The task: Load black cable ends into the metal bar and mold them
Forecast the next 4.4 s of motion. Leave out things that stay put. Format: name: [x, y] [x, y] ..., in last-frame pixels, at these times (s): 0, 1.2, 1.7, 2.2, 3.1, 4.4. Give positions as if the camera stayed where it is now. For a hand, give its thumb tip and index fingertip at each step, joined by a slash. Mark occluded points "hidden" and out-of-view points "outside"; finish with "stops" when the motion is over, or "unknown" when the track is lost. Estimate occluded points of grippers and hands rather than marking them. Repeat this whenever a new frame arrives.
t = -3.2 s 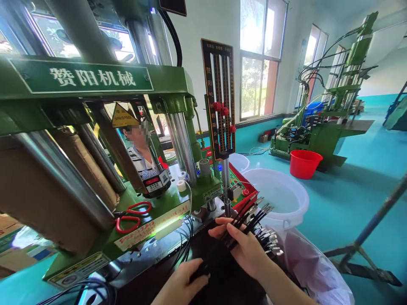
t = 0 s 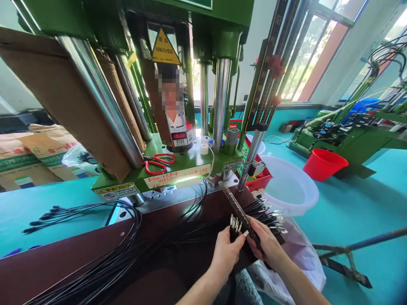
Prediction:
left hand: [248, 232]/[242, 237] [243, 227]/[238, 234] [240, 227]/[238, 233] [235, 218]/[232, 224] [226, 213]/[224, 218] [224, 213]/[221, 221]
right hand: [250, 220]/[239, 216] [249, 222]/[240, 218] [246, 226]/[237, 219] [249, 224]/[241, 218] [250, 226]/[242, 216] [247, 231]/[238, 220]

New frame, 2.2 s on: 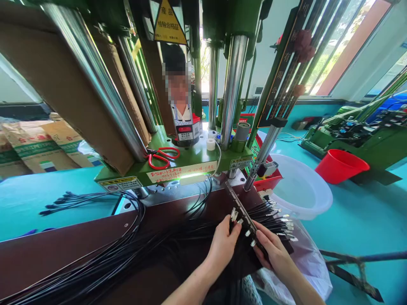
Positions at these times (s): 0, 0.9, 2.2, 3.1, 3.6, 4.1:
bunch of black cables: [239, 225] [236, 230] [234, 234] [234, 234] [243, 236] [296, 252]
slotted metal bar: [246, 216] [243, 216] [238, 218] [236, 220] [248, 223] [309, 243]
left hand: [241, 221]/[237, 227] [231, 215]/[229, 220] [229, 214]/[225, 223] [222, 209]/[220, 225] [221, 203]/[222, 213] [279, 205]/[277, 200]
right hand: [256, 229]/[247, 220] [257, 231]/[248, 218] [253, 236]/[243, 222] [253, 237]/[242, 224] [267, 244]/[254, 226] [329, 279]/[317, 248]

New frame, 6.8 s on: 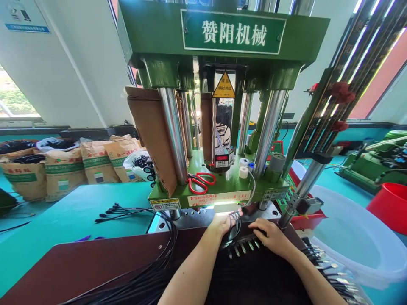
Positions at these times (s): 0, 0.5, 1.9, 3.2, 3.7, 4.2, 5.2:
bunch of black cables with molded ends: [234, 222] [235, 222] [232, 218] [234, 212] [231, 213] [175, 284] [158, 217]
left hand: [233, 203]/[234, 199] [236, 207]/[237, 202] [237, 207]/[238, 202] [236, 198]/[236, 199] [231, 197]/[235, 200] [177, 281]/[186, 285] [160, 210]/[151, 219]
right hand: [255, 230]/[248, 229] [255, 229]/[249, 230] [217, 194]/[217, 192] unknown

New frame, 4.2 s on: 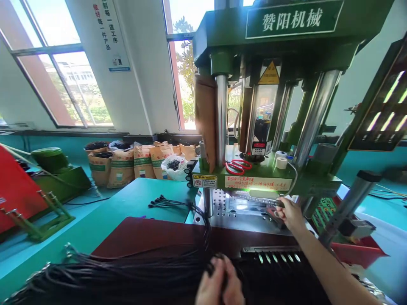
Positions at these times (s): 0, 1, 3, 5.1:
bunch of black cables: [277, 261] [277, 261] [258, 217] [256, 222]
slotted metal bar: [272, 249] [272, 249] [255, 203] hidden
slotted metal bar: [256, 199] hidden [253, 227] hidden
bunch of black cables with molded ends: [216, 264] [192, 211] [180, 203] [180, 203]
left hand: [222, 258]/[227, 266] [200, 204]/[193, 210] [241, 199]/[239, 201] [248, 199]/[249, 200]

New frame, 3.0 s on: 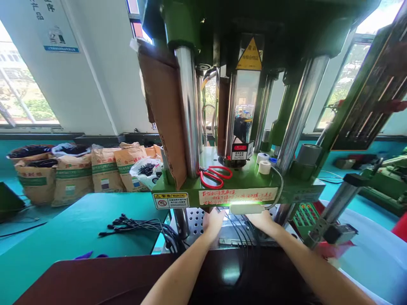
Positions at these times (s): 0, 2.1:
left hand: [223, 210]/[221, 211] [230, 209]/[231, 209]

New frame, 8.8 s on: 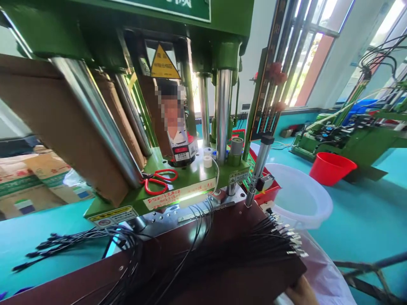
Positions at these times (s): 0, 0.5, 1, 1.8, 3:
bunch of black cables: [254, 236] [254, 236] [254, 236] [251, 198] [256, 209]

